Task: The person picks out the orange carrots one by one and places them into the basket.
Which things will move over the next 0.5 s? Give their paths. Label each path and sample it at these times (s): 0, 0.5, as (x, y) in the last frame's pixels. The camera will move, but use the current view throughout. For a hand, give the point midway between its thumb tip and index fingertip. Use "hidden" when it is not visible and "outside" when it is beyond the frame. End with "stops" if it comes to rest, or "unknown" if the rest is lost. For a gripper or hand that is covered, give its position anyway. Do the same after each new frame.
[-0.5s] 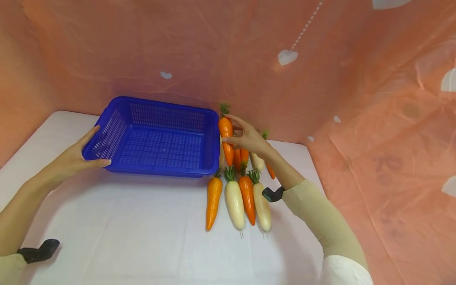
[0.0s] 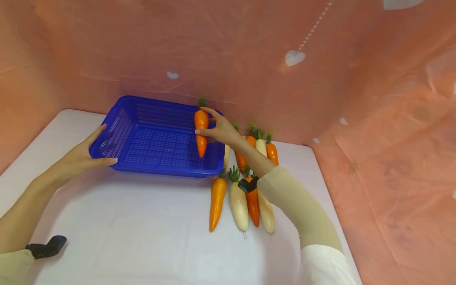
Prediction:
orange carrot: (202, 131) (171, 131)
right hand: (195, 119) (164, 119)

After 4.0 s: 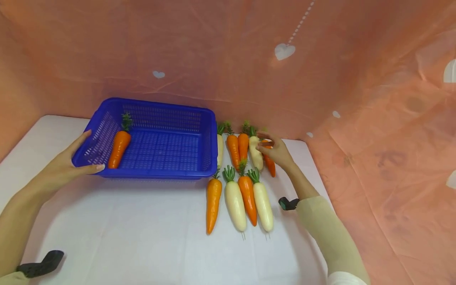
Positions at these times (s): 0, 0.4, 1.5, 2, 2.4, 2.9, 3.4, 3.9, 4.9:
orange carrot: (269, 158) (269, 158) (265, 148) (244, 138) (220, 135) (190, 134) (163, 139) (142, 148) (137, 150)
right hand: (255, 140) (265, 146) (258, 138) (238, 127) (212, 123) (181, 123) (154, 129) (131, 138) (142, 135)

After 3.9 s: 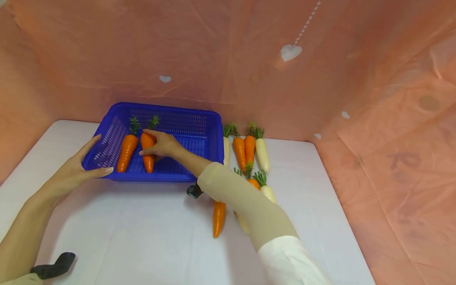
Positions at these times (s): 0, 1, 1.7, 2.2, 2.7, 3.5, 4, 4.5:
orange carrot: (255, 188) (255, 188) (255, 188) (255, 188) (255, 188) (255, 202) (254, 201) (251, 182)
large white radish: (269, 196) (269, 196) (269, 196) (269, 196) (269, 196) (281, 200) (286, 202) (285, 212)
right hand: (138, 142) (149, 139) (183, 139) (215, 152) (243, 174) (249, 189) (244, 187) (243, 168)

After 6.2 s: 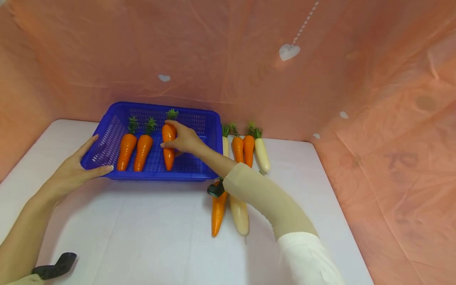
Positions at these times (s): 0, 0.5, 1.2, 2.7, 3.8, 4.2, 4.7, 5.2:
orange carrot: (169, 146) (159, 151) stops
orange carrot: (249, 150) (249, 150) (249, 150) (249, 150) (248, 152) (250, 150) (240, 141) (215, 138)
small white radish: (261, 155) (261, 155) (261, 155) (261, 155) (270, 149) (270, 155) stops
right hand: (160, 134) (151, 140) (174, 128) (242, 139) (242, 144) (245, 141) (237, 133) (211, 126)

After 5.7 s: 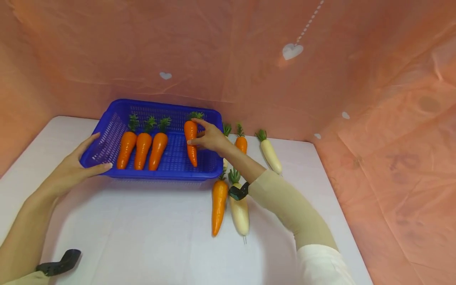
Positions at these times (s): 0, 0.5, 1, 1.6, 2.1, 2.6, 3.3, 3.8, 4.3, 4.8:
orange carrot: (191, 142) (172, 151) stops
orange carrot: (242, 148) (242, 148) (242, 148) (242, 148) (242, 148) (242, 148) (244, 152) (242, 152) (243, 145) (234, 137)
right hand: (186, 131) (167, 142) (167, 143) (188, 130) (222, 125) (239, 134) (238, 144) (236, 145) (239, 136) (229, 127)

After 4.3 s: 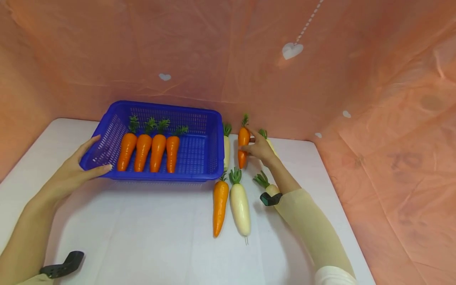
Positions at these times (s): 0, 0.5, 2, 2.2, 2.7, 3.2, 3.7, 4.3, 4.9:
orange carrot: (243, 146) (234, 139) (184, 152) stops
large white radish: (240, 209) (240, 209) (240, 209) (240, 209) (240, 209) (240, 209) (240, 209) (240, 209) (256, 203)
right hand: (239, 136) (229, 127) (179, 142) (178, 142) (183, 136) (208, 156) (222, 180) (219, 194) (215, 193)

